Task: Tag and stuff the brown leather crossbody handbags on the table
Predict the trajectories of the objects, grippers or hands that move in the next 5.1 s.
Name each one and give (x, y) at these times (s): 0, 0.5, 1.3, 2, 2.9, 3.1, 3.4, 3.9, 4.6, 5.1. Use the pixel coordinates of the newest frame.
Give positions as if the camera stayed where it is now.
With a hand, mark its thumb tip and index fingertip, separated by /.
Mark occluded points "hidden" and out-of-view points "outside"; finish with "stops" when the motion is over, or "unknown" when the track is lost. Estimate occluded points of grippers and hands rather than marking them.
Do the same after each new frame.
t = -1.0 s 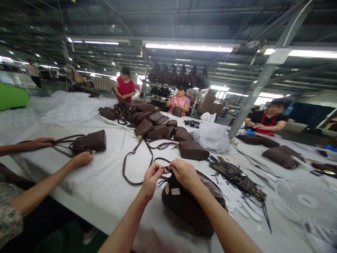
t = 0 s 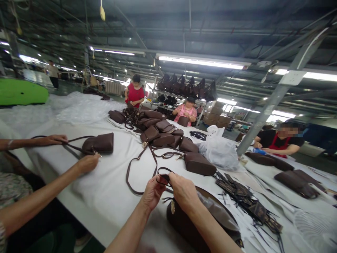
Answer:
brown leather crossbody handbag with black hang tag: (200, 221) (207, 226) (200, 225) (225, 242) (206, 226) (202, 222) (205, 225) (195, 217) stops
left hand: (161, 176)/(165, 177) (165, 183)/(166, 181) (176, 160)/(178, 165) (218, 173)/(211, 173) (178, 132)/(181, 139) (175, 132)/(176, 140) (191, 138)/(189, 146) (182, 150)/(183, 153) (207, 161)/(204, 165) (186, 150)/(184, 159)

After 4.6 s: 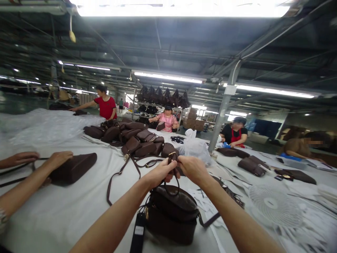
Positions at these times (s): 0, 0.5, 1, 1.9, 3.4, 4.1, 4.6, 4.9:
brown leather crossbody handbag with black hang tag: (172, 215) (170, 215) (171, 214) (172, 210) (182, 210) (181, 211) (172, 210) (165, 216)
white paper strap tie: hidden hidden hidden hidden hidden hidden (222, 219) (179, 191)
left hand: (177, 162)/(176, 166) (161, 155)/(159, 164) (150, 148)/(148, 157) (179, 188)/(176, 184) (178, 173)/(172, 176) (179, 175)/(173, 177) (177, 175)/(171, 175) (175, 178)/(174, 177)
right hand: (178, 163)/(178, 166) (191, 166)/(186, 164) (185, 181)/(181, 180) (182, 179)/(177, 172) (266, 230)/(250, 228) unknown

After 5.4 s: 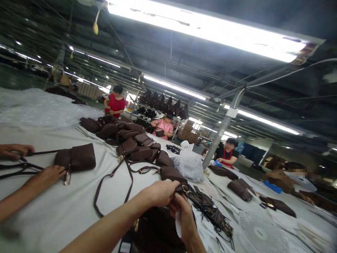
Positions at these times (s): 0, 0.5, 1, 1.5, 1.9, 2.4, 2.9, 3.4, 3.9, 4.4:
brown leather crossbody handbag with black hang tag: (158, 228) (162, 229) (165, 230) (169, 232) stops
white paper strap tie: (178, 216) (179, 211) (178, 206) (176, 195) (182, 194) (183, 197) (185, 202) (185, 201) (184, 202) (183, 199)
left hand: (172, 197)/(178, 190) (175, 198)/(176, 170) (179, 187)/(182, 189) (179, 191)/(180, 193) (179, 194)/(181, 192) (178, 199)/(183, 194) (179, 203)/(184, 199) (179, 202)/(183, 197) (177, 204)/(184, 201) (177, 197)/(181, 196)
right hand: (175, 193)/(175, 199) (181, 185)/(177, 191) (182, 182)/(175, 187) (179, 202)/(178, 198) (185, 198)/(182, 203) (182, 195)/(183, 205) (184, 200)/(186, 210) (184, 198)/(185, 209) (182, 198)/(185, 208) (179, 191)/(179, 194)

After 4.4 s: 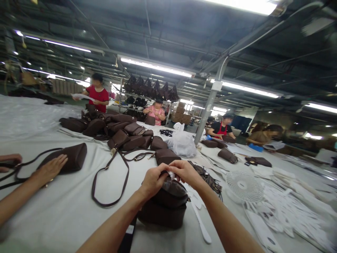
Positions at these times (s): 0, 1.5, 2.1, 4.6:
brown leather crossbody handbag with black hang tag: (163, 204) (167, 202) (173, 201) (176, 200)
white paper strap tie: (172, 174) hidden (177, 169) hidden
left hand: (166, 174)/(171, 173) (166, 173)/(172, 162) (165, 206)/(168, 210) (169, 204)/(169, 209)
right hand: (168, 168)/(168, 171) (165, 168)/(179, 177) (178, 178)/(173, 173) unknown

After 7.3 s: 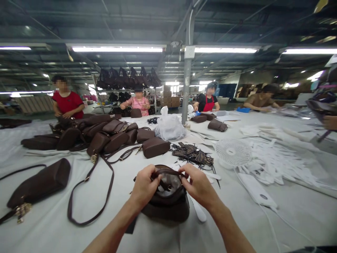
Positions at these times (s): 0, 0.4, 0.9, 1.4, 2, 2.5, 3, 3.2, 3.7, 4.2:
brown leather crossbody handbag with black hang tag: (165, 197) (169, 193) (172, 199) (168, 201) (170, 202) (164, 206) (175, 217) (181, 220) (188, 224) (179, 231)
left hand: (157, 177)/(155, 180) (158, 169)/(159, 168) (158, 169)/(158, 165) (176, 196)/(182, 188) (177, 193)/(181, 191) (165, 197)/(168, 198) (158, 197)/(163, 199) (161, 201)/(164, 199) (163, 218)/(167, 201) (163, 239)/(169, 203)
right hand: (184, 178)/(178, 174) (181, 191)/(183, 170) (181, 199)/(181, 191) (183, 199)/(185, 180) (176, 207)/(179, 188) (170, 204)/(170, 201) (181, 214)/(177, 208) (195, 215)/(192, 215) (206, 199)/(203, 192) (184, 215)/(183, 208)

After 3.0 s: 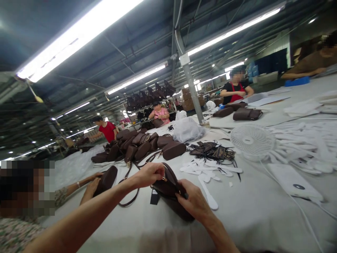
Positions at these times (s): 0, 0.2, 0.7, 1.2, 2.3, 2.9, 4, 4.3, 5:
brown leather crossbody handbag with black hang tag: (173, 193) (176, 194) (184, 199) (173, 200) (172, 197) (173, 198) (173, 197) (170, 199) (175, 201)
left hand: (159, 178)/(162, 179) (160, 180)/(162, 179) (162, 191)/(165, 181) (161, 203)/(169, 183) (167, 201)/(174, 197) (171, 197)/(174, 199) (178, 197)/(183, 204) (169, 203)/(174, 199) (178, 201)/(181, 204)
right hand: (180, 193)/(176, 188) (190, 193)/(188, 192) (205, 184)/(204, 179) (176, 189)/(179, 187) (178, 208)/(171, 208) (181, 206)/(176, 195) (173, 184)/(179, 190) (172, 185)/(178, 191) (175, 185)/(183, 191)

